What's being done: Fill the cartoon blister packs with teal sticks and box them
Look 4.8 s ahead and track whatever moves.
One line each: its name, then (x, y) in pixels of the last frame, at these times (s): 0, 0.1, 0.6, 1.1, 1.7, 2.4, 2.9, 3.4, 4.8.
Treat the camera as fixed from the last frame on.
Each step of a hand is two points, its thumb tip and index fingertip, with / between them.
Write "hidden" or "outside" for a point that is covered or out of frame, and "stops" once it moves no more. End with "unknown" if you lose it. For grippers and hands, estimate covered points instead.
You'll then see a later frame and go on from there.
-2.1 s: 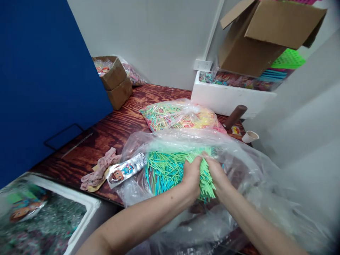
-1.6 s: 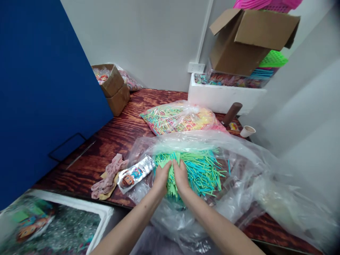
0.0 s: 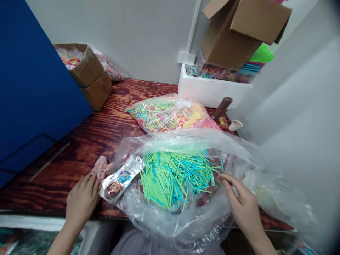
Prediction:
large clear plastic bag of green and teal sticks: (183, 186) (183, 186) (179, 185) (180, 183) (181, 187) (179, 178) (184, 178) (184, 179) (185, 176)
right hand: (222, 182)/(216, 176) (228, 186)/(222, 181) (212, 185)/(215, 176) (209, 178)/(209, 171) (211, 167)/(211, 153) (185, 135)/(186, 125) (153, 158)/(152, 159) (156, 157)/(154, 159) (155, 162)/(155, 163)

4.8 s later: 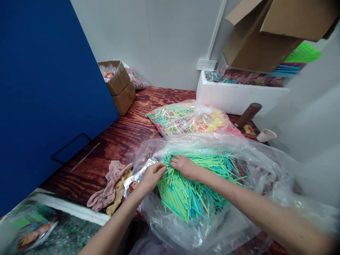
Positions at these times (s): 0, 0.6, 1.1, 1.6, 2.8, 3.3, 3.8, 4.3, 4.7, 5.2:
large clear plastic bag of green and teal sticks: (206, 188) (209, 196) (206, 195) (209, 200) stops
small bunch of green sticks: hidden hidden hidden (211, 189) (189, 187) (192, 179) (197, 181) (201, 196) (199, 203) (200, 204)
left hand: (166, 167)/(167, 171) (197, 213)/(199, 208) outside (196, 198)/(193, 180) (147, 185)/(148, 179) (115, 174)/(117, 170) (112, 176)/(116, 175) (114, 176)/(111, 170) (146, 180)/(150, 178) (187, 207)/(186, 180)
right hand: (173, 168)/(173, 169) (192, 160)/(190, 162) (204, 169)/(203, 169) (207, 191)/(204, 188) (189, 190)/(187, 193) (194, 182)/(186, 175) (192, 182)/(189, 178) (196, 194)/(190, 194) (194, 201)/(188, 201) (196, 203)/(188, 200)

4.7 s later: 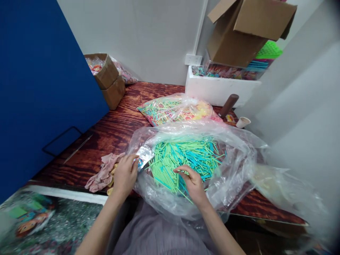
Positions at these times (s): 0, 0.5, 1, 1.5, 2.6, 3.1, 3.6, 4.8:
single cartoon pack: hidden hidden hidden (136, 161) (135, 164) (130, 166) (128, 173) (157, 182)
small bunch of green sticks: (183, 172) (184, 173) (183, 174) (184, 174) (184, 177) (183, 177) (185, 177) (171, 159)
left hand: (139, 160)/(142, 159) (172, 174)/(172, 153) (142, 159)/(137, 157) (135, 155)/(135, 156) (138, 154)/(135, 161) (132, 153)/(129, 157) (131, 158)/(129, 159) (155, 175)/(159, 177)
right hand: (180, 171)/(175, 171) (181, 172)/(174, 171) (180, 174)/(175, 173) (179, 174)/(175, 173) (179, 175)/(174, 173) (178, 176)/(173, 174) (180, 176)/(176, 174) (170, 151)/(169, 151)

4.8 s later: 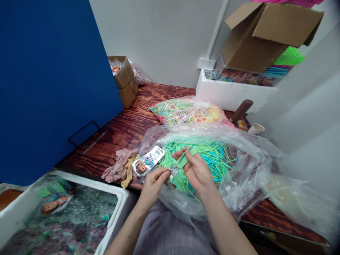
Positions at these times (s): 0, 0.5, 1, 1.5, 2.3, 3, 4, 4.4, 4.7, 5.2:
large clear plastic bag of green and teal sticks: (205, 172) (205, 172) (205, 172) (205, 172) (205, 172) (200, 175) (198, 158) (200, 161) stops
single cartoon pack: (171, 178) (171, 182) (177, 184) (177, 184) (164, 196) (145, 200) (169, 173) (166, 176) (132, 174) (134, 193)
small bunch of green sticks: (186, 157) (187, 161) (187, 168) (180, 177) (168, 185) (148, 192) (168, 166) (164, 167) (129, 167) (135, 180)
left hand: (169, 172)/(172, 174) (170, 173)/(174, 175) (177, 174)/(181, 171) (178, 171)/(178, 168) (170, 189)/(173, 186) (150, 179)/(151, 183) (166, 158)/(167, 156) (161, 158)/(162, 158) (128, 160)/(128, 160) (138, 170)/(138, 172)
right hand: (186, 150)/(184, 150) (186, 153)/(185, 153) (185, 168)/(179, 161) (185, 172)/(183, 173) (175, 187)/(170, 192) (228, 184)/(226, 177) (205, 158)/(212, 150) (208, 159)/(213, 150) (209, 159)/(209, 152) (148, 154)/(145, 150)

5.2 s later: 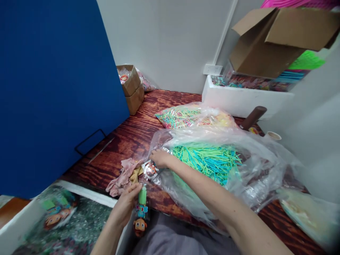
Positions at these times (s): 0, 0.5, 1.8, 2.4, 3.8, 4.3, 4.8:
stack of cartoon packs: (155, 166) (157, 167) (155, 191) (153, 192) (154, 192) (154, 192) (159, 193)
single cartoon pack: (141, 212) (137, 214) (152, 156) (158, 153) (155, 154) (158, 148) (159, 153)
small bunch of green sticks: (142, 196) (136, 200) (153, 149) (159, 146) (159, 148) (158, 141) (158, 146)
left hand: (146, 185)/(145, 186) (136, 189)/(138, 188) (154, 142)/(153, 144) (163, 139)/(158, 141) (167, 142)/(164, 142) (162, 135)/(161, 136) (158, 148)/(158, 141)
right hand: (155, 164)/(152, 160) (158, 165)/(152, 163) (157, 191)/(157, 184) (156, 191)/(157, 182) (155, 192)/(158, 182) (157, 191)/(158, 179) (186, 185)/(182, 179)

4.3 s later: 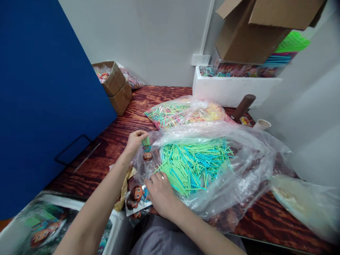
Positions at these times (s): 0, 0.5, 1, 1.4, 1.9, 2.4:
stack of cartoon packs: (143, 196) (148, 196) (148, 196) (148, 196) (150, 192) (149, 193)
left hand: (149, 135)/(148, 136) (144, 150)/(144, 142) (118, 182)/(121, 177) (124, 182)/(122, 176) (151, 194)/(153, 184) (156, 195)/(158, 184)
right hand: (145, 195)/(146, 183) (175, 186)/(171, 180) (181, 191)/(176, 188) (180, 186)/(180, 185) (184, 181)/(180, 183) (192, 170)/(193, 174)

